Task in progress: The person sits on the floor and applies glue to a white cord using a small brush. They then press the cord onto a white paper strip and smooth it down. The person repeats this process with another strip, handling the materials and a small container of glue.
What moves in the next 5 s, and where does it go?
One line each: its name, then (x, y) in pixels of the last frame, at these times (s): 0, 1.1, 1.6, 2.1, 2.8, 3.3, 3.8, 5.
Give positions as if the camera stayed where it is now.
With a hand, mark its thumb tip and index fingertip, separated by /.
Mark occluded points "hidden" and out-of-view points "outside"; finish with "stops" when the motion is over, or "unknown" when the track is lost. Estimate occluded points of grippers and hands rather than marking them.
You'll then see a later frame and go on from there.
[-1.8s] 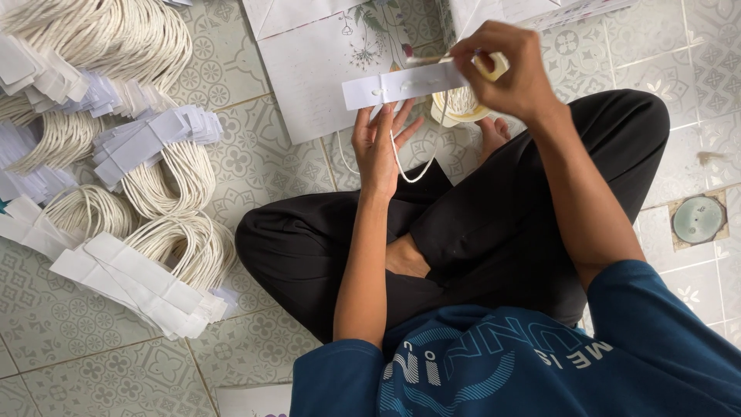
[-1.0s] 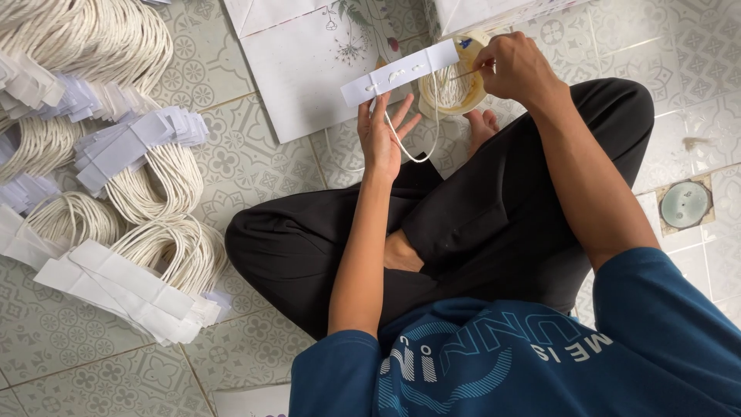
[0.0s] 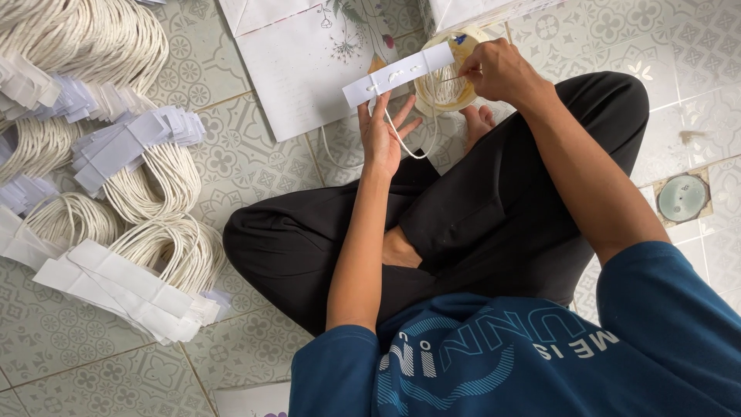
white paper strip with cord handle: (398, 74) (398, 76) (400, 76) (385, 68) (391, 73) (391, 72) (389, 85) (384, 111)
thin wooden glue brush: (463, 76) (461, 77) (463, 89) (477, 63) (416, 65) (415, 62) (425, 59) (402, 77)
left hand: (384, 93)/(377, 86) (382, 94)/(375, 83) (382, 92)/(377, 83) (367, 88)/(368, 73) (378, 91)/(382, 77) (376, 91)/(382, 94) (367, 95)/(369, 91) (359, 102)/(366, 113)
right hand: (474, 73)/(464, 78) (476, 71)/(464, 75) (481, 84)/(465, 90) (483, 64)/(473, 66) (421, 61)/(419, 64) (421, 57)/(418, 60) (426, 57)/(428, 58) (404, 74)/(405, 77)

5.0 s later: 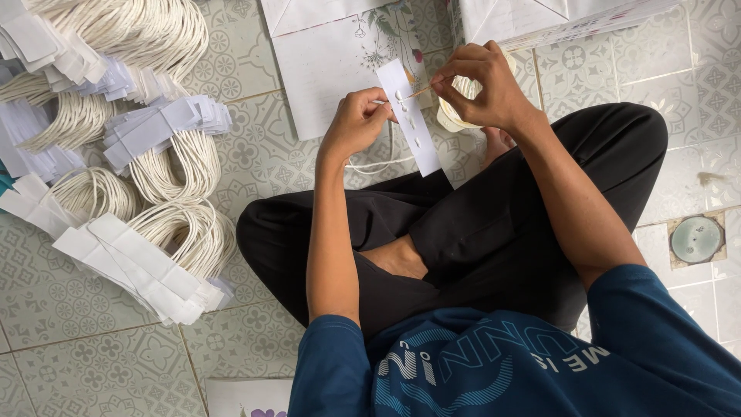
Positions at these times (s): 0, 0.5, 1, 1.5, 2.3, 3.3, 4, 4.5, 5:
white paper strip with cord handle: (409, 118) (414, 127) (412, 128) (413, 126) (407, 121) (397, 114) (390, 110) stops
thin wooden glue brush: (431, 87) (431, 83) (433, 78) (430, 83) (426, 98) (425, 109) (427, 119) (432, 122) (439, 125)
left hand: (386, 107)/(391, 118) (386, 112)/(398, 120) (385, 114)/(397, 123) (386, 111)/(399, 119) (378, 110)/(395, 114) (368, 107)/(380, 113) (360, 101)/(379, 102) (357, 99)/(376, 96) (355, 100)/(372, 101)
right hand: (433, 85)/(434, 88) (437, 81)/(435, 83) (439, 72)/(437, 77) (431, 80)/(431, 84) (429, 93)/(431, 95) (429, 106)/(429, 108) (431, 117)/(431, 118) (434, 121)/(435, 122) (437, 120)/(444, 127)

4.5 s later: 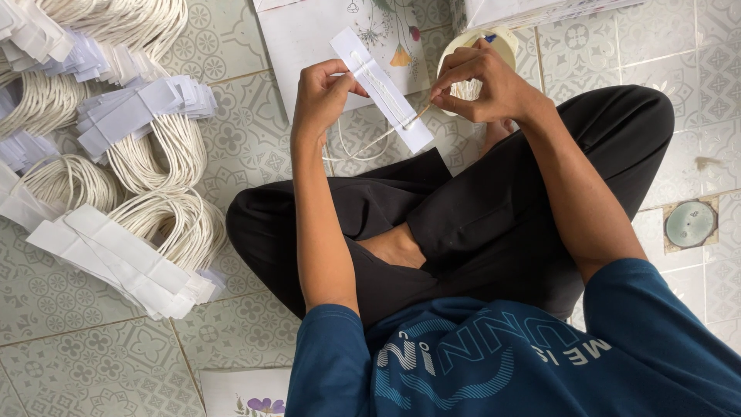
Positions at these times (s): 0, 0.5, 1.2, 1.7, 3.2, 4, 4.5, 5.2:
white paper strip with cord handle: (382, 90) (381, 89) (368, 48) (402, 13) (365, 140) (480, 60) (437, 81) (391, 118)
thin wooden glue brush: (430, 104) (436, 108) (486, 85) (503, 73) stops
white floral paper bag: (330, 31) (330, 31) (330, 31) (330, 31) (331, 13) (264, 38) (331, 23) (331, 22)
left hand: (351, 80)/(370, 77) (348, 80)/(366, 82) (342, 69)/(345, 73) (345, 68)/(374, 88) (315, 104)/(305, 102) (318, 89)/(304, 52) (382, 90)/(384, 71) (333, 117)/(328, 111)
right hand: (432, 103)/(433, 104) (436, 103)/(443, 110) (497, 74)/(496, 71) (416, 58)/(403, 69) (380, 202)/(370, 202) (470, 147)/(463, 141) (440, 154)/(430, 149) (400, 182)/(388, 179)

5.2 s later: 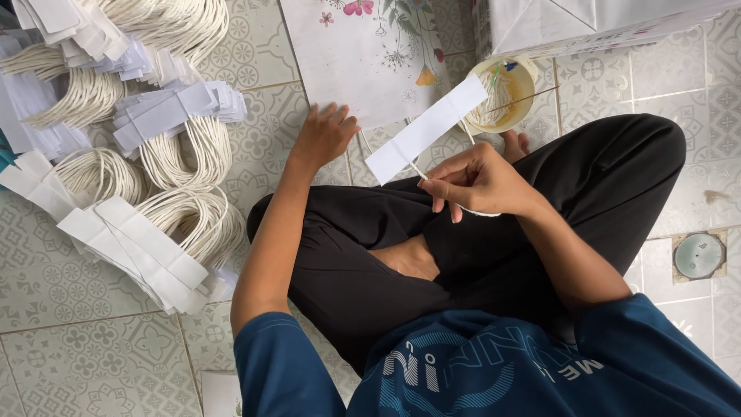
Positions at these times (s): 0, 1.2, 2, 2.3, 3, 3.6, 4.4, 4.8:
white paper strip with cord handle: (426, 130) (391, 115) (386, 107) (388, 105) (389, 110) (391, 109) stops
white floral paper bag: (365, 41) (371, 37) (370, 39) (373, 43) (376, 50) stops
left hand: (359, 129)/(354, 123) (342, 78)/(337, 91) (339, 81)/(334, 94) (348, 94)/(345, 99) (353, 103)/(349, 110) (352, 104)/(348, 114) (359, 115)/(352, 123) (357, 111)/(351, 120)
right hand: (431, 191)/(418, 188) (381, 153)/(384, 164) (380, 143)/(380, 158) (374, 142)/(376, 158) (376, 141)/(380, 159) (374, 151)/(389, 154) (421, 134)/(425, 134) (421, 131)/(424, 133)

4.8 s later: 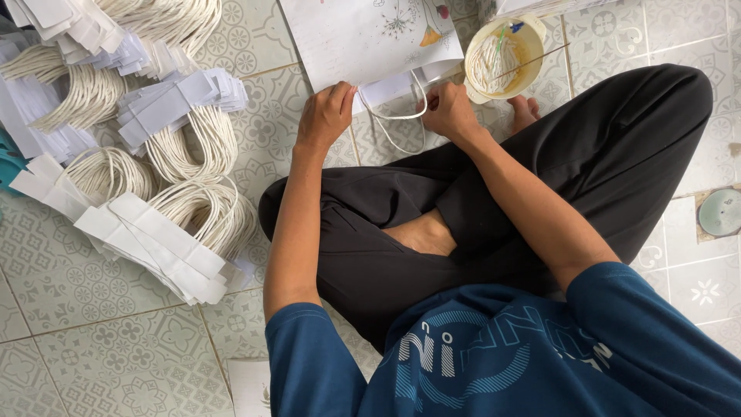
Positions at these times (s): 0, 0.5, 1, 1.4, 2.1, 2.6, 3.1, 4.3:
white floral paper bag: (370, 23) (369, 26) (370, 35) (368, 38) (369, 39) (368, 42) (364, 25) (346, 12)
left hand: (355, 89)/(349, 99) (358, 97)/(351, 105) (365, 112)/(362, 100) (358, 109)/(368, 101) (384, 106)/(372, 103) (351, 111)/(353, 109) (356, 115)/(361, 101) (350, 114)/(359, 97)
right hand: (422, 106)/(425, 108) (423, 109)/(424, 109) (421, 118)/(426, 103) (418, 165)/(404, 150) (415, 153)/(408, 154) (414, 152)/(415, 161) (374, 129)/(358, 91) (403, 96)/(408, 56)

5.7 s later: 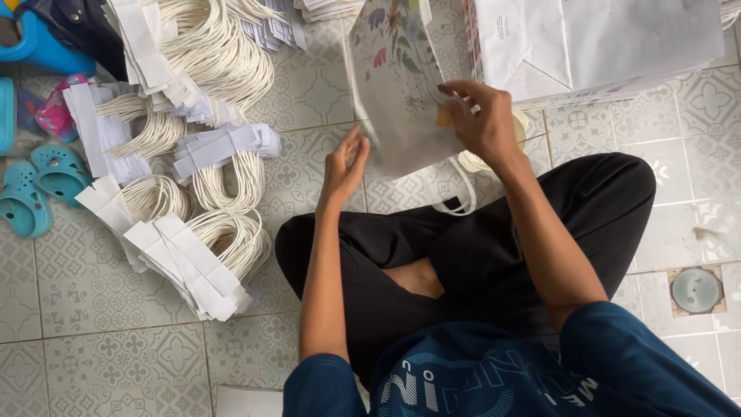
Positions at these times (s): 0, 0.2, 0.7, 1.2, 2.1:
white floral paper bag: (399, 81) (366, 61) (410, 142) (500, 50) (577, 18)
left hand: (367, 139)/(358, 126) (336, 149)/(306, 106) (365, 188)/(357, 189) (423, 148)/(389, 125) (515, 111)/(487, 56)
right hand: (451, 100)/(441, 86) (458, 131)/(434, 133) (486, 149)/(530, 124) (593, 95)/(645, 64) (663, 54)/(699, 27)

